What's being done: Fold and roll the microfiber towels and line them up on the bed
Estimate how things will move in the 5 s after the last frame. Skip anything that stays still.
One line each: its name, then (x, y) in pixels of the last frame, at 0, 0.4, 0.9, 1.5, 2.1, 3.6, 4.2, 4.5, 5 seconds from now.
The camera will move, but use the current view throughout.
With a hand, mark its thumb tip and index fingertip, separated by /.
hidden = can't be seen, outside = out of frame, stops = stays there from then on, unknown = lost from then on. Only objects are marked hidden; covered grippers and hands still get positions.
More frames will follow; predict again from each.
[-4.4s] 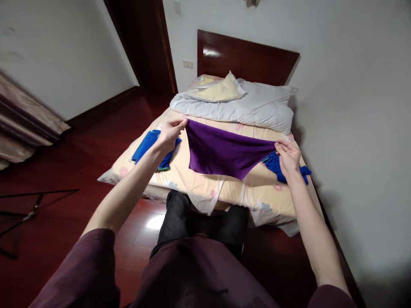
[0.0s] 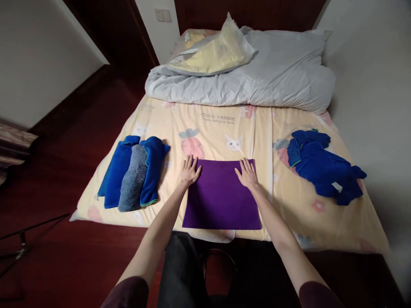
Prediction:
left hand: (201, 168)/(197, 158) (209, 174)/(206, 163) (211, 195)/(210, 182) (208, 210)/(208, 196) (189, 229)/(191, 215) unknown
right hand: (236, 170)/(240, 161) (230, 181)/(232, 169) (231, 198)/(233, 185) (237, 210)/(240, 196) (251, 223)/(247, 210) (253, 222)/(252, 218) (255, 222)/(257, 227) unknown

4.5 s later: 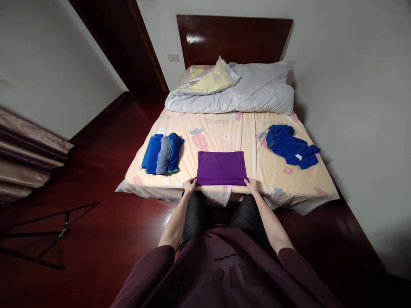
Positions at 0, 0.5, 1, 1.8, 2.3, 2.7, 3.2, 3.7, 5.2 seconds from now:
left hand: (197, 179)/(198, 181) (198, 179)/(198, 182) (203, 182)/(205, 177) (204, 181)/(208, 180) (198, 187)/(204, 185) (201, 181)/(201, 180) (198, 179)/(198, 180) (197, 179)/(198, 181) (205, 182)/(209, 180)

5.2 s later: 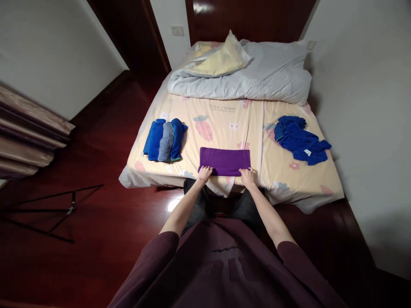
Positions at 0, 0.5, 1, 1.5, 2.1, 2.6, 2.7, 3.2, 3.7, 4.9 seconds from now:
purple microfiber towel: (225, 162) (224, 168) (224, 167) (224, 168) (224, 168) (224, 168) (224, 168) (224, 166) (223, 171) (224, 170)
left hand: (208, 173)/(212, 170) (203, 178)/(207, 173) (202, 173)/(202, 171) (200, 169)/(199, 170) (201, 168)/(199, 170) (205, 175)/(208, 168) (209, 178)/(212, 169) (210, 172)/(214, 166) (204, 178)/(211, 173) (200, 166)/(200, 169)
right hand: (242, 174)/(238, 171) (246, 182)/(241, 177) (246, 175)/(247, 173) (248, 172)/(248, 175) (246, 173)/(247, 175) (246, 176)/(245, 169) (241, 178)/(239, 171) (240, 175)/(235, 169) (242, 181)/(236, 174) (247, 169)/(247, 169)

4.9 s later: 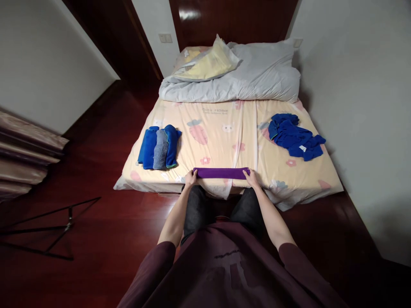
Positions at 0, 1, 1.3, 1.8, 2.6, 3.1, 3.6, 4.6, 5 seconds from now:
purple microfiber towel: (222, 173) (221, 176) (221, 174) (222, 173) (223, 173) (225, 172) (222, 164) (185, 143) (186, 143)
left hand: (197, 170)/(197, 174) (196, 169)/(196, 176) (197, 169)/(197, 175) (211, 168)/(209, 160) (210, 175)/(212, 167) unknown
right hand: (244, 170)/(245, 170) (244, 169)/(246, 172) (244, 168)/(245, 171) (233, 167)/(236, 160) (235, 177)/(235, 176) (236, 170)/(236, 175) unknown

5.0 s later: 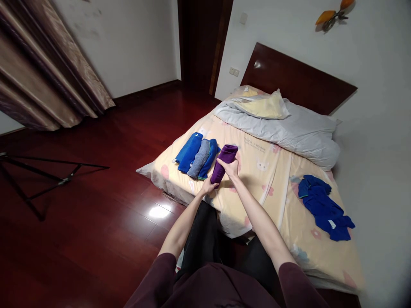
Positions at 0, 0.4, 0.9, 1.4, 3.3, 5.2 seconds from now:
blue microfiber towel: hidden hidden hidden hidden (320, 223) (218, 299)
left hand: (218, 184)/(216, 174) (218, 184)/(216, 175) (217, 183)/(211, 169) (220, 188)/(225, 183) (242, 248)/(248, 248) unknown
right hand: (218, 159)/(222, 156) (217, 159)/(222, 156) (217, 160)/(228, 152) (224, 189)/(232, 178) (298, 234)/(291, 227) outside

